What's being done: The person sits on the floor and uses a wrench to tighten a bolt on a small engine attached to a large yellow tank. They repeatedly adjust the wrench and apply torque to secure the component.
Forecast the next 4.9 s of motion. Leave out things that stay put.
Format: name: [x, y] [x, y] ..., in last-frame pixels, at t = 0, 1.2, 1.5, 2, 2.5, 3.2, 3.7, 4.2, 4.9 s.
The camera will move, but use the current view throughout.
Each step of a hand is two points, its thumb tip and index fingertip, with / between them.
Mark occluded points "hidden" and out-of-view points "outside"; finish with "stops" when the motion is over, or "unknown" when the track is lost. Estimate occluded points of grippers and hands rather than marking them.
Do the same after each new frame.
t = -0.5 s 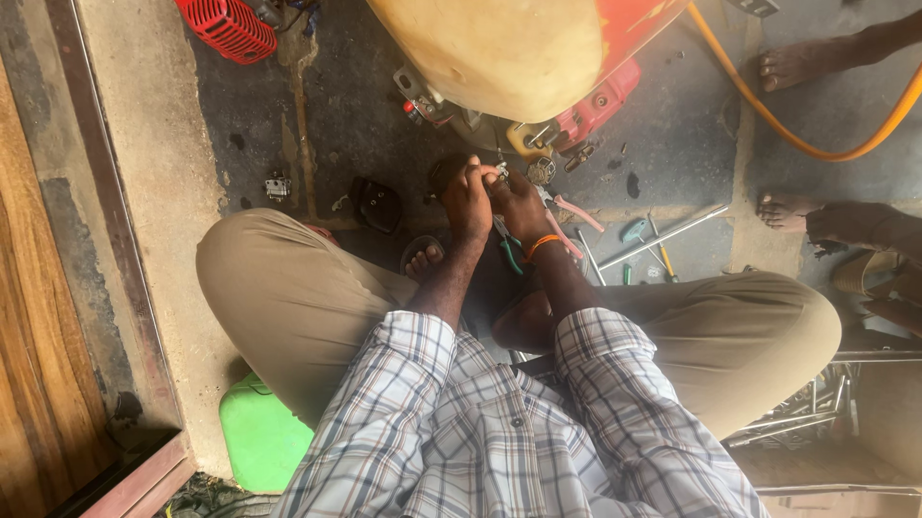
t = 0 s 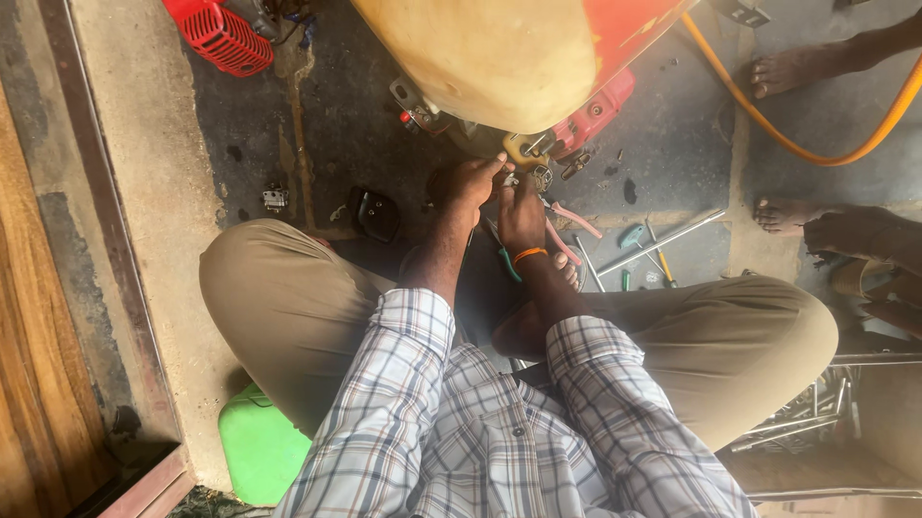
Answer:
small metal carburetor part: [511, 180] [510, 162] [509, 166] [510, 175] [506, 182] [513, 167] [511, 176] [503, 172] [481, 176]
left hand: [500, 159]/[509, 171] [504, 140]/[508, 135] [497, 138]/[504, 138] [500, 147]/[502, 145] [500, 142]/[504, 144] [500, 141]/[505, 145] [496, 146]/[498, 146] [495, 160]/[497, 165] [503, 174]/[491, 164]
right hand: [506, 184]/[516, 175] [506, 168]/[526, 149] [506, 173]/[514, 158] [515, 174]/[504, 177] [519, 170]/[508, 172] [506, 175]/[509, 159] [511, 185]/[510, 172] [503, 182]/[510, 173] [477, 206]/[483, 182]

